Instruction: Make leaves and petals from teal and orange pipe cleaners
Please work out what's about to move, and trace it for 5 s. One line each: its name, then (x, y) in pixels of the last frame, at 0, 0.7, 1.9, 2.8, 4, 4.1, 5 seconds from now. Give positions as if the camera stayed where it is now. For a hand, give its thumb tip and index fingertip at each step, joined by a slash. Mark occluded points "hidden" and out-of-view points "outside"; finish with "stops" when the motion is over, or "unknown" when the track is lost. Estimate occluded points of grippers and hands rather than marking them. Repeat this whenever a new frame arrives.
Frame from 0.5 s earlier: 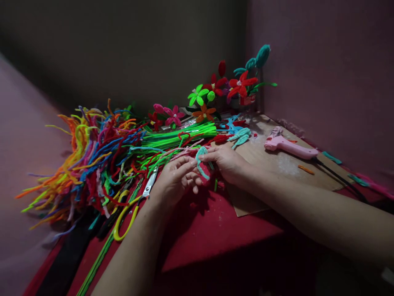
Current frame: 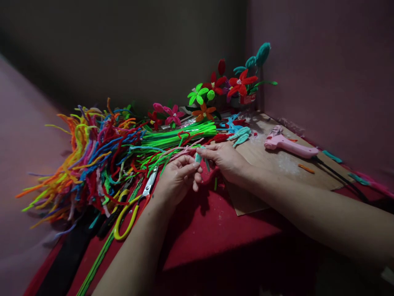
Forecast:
teal pipe cleaner leaf: (199, 157) (195, 153) (194, 154) (198, 152) (197, 152) (198, 151) (191, 161)
right hand: (196, 151)/(201, 161) (195, 162)/(203, 164) (196, 158)/(201, 162) (194, 156)/(199, 157) (195, 160)/(197, 164) (195, 156)/(199, 163) (195, 170)/(199, 177)

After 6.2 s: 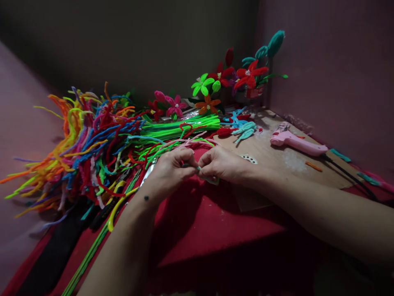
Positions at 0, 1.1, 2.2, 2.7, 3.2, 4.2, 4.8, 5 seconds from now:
teal pipe cleaner leaf: (199, 169) (201, 165) (194, 155) (199, 145) (199, 146) (197, 150) (195, 161) (198, 161)
left hand: (198, 170)/(197, 172) (197, 164)/(199, 166) (201, 155)/(195, 163) (200, 156)/(197, 162) (203, 158)/(200, 161) (203, 160)/(198, 164) (196, 154)/(199, 154) (196, 152)/(199, 156)
right hand: (203, 176)/(206, 179) (203, 171)/(207, 173) (197, 165)/(201, 166) (197, 151)/(203, 153) (196, 152)/(202, 155) (196, 157)/(202, 159) (194, 166)/(203, 169) (195, 166)/(202, 169)

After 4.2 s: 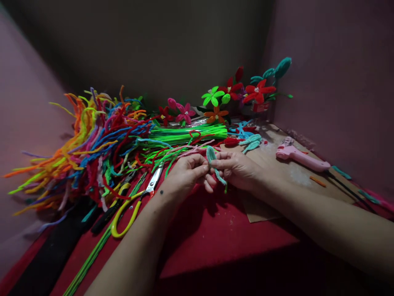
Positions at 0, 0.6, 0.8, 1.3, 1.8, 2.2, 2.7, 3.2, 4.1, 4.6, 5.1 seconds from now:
teal pipe cleaner leaf: (211, 157) (208, 168) (210, 168) (213, 173) (212, 161) (211, 158) (215, 163) (217, 151) (216, 151) (214, 150) (216, 154)
left hand: (217, 168)/(212, 171) (210, 161)/(212, 161) (209, 159)/(210, 163) (213, 166)/(210, 172) (213, 153)/(213, 154) (217, 157)/(213, 166) (212, 152)/(211, 159) (220, 160)/(212, 168) (215, 164)/(216, 167) (214, 160)/(214, 162) (221, 165)/(213, 169)
right hand: (211, 164)/(215, 166) (207, 173)/(215, 177) (208, 173)/(213, 176) (212, 179)/(213, 182) (210, 168)/(218, 170) (212, 169)/(219, 171) (212, 170)/(220, 173) (212, 156)/(220, 162) (214, 159)/(218, 161) (213, 159)/(215, 161) (216, 163)/(223, 165)

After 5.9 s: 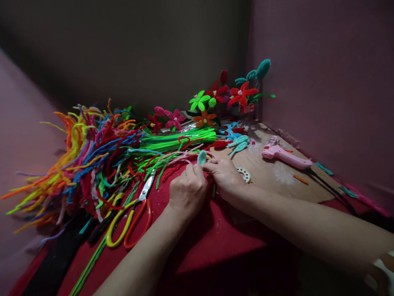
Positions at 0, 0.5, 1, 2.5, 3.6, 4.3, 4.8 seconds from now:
teal pipe cleaner leaf: (202, 159) (197, 158) (190, 167) (190, 169) (194, 176) (202, 153) (204, 153)
left hand: (201, 170)/(201, 177) (192, 164)/(192, 160) (197, 167)/(194, 173) (197, 168)/(191, 176) (193, 169)/(193, 174) (206, 169)/(205, 175) (212, 176)/(203, 183)
right hand: (198, 165)/(209, 171) (198, 167)/(203, 169) (192, 177)/(198, 181) (190, 175)/(200, 182) (195, 182)/(199, 187) (197, 159)/(200, 162) (201, 160)/(202, 165)

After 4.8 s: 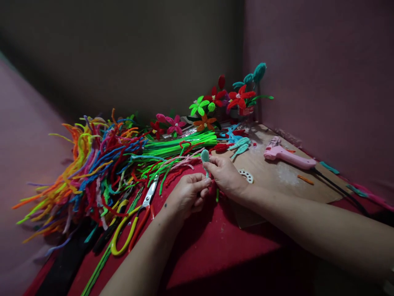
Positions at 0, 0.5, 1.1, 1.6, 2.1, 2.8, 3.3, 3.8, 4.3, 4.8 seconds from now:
teal pipe cleaner leaf: (205, 157) (198, 165) (195, 171) (200, 159) (204, 160) (203, 160) (207, 159) (207, 161) stops
left hand: (215, 180)/(206, 187) (201, 169)/(198, 166) (200, 169)/(199, 177) (206, 172)/(205, 180) (203, 170)/(204, 176) (202, 170)/(205, 176) (203, 173)/(203, 173) (199, 173)/(202, 170) (199, 174)/(204, 173) (201, 172)/(198, 175)
right hand: (203, 164)/(204, 169) (197, 172)/(204, 180) (201, 179)/(203, 184) (202, 169)/(202, 170) (205, 158)/(206, 160) (198, 166)/(200, 167) (198, 165)/(203, 169) (200, 167)/(203, 169) (200, 168)/(204, 170) (197, 171)/(200, 174)

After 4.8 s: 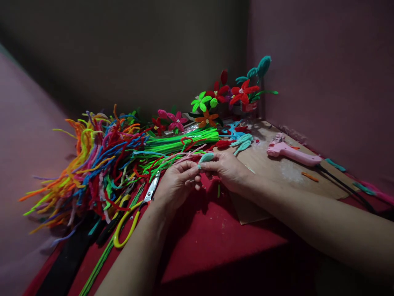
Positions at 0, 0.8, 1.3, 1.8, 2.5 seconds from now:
left hand: (202, 168)/(199, 170) (203, 170)/(199, 170) (202, 169)/(203, 163) (210, 171)/(212, 167) (205, 170)/(203, 175)

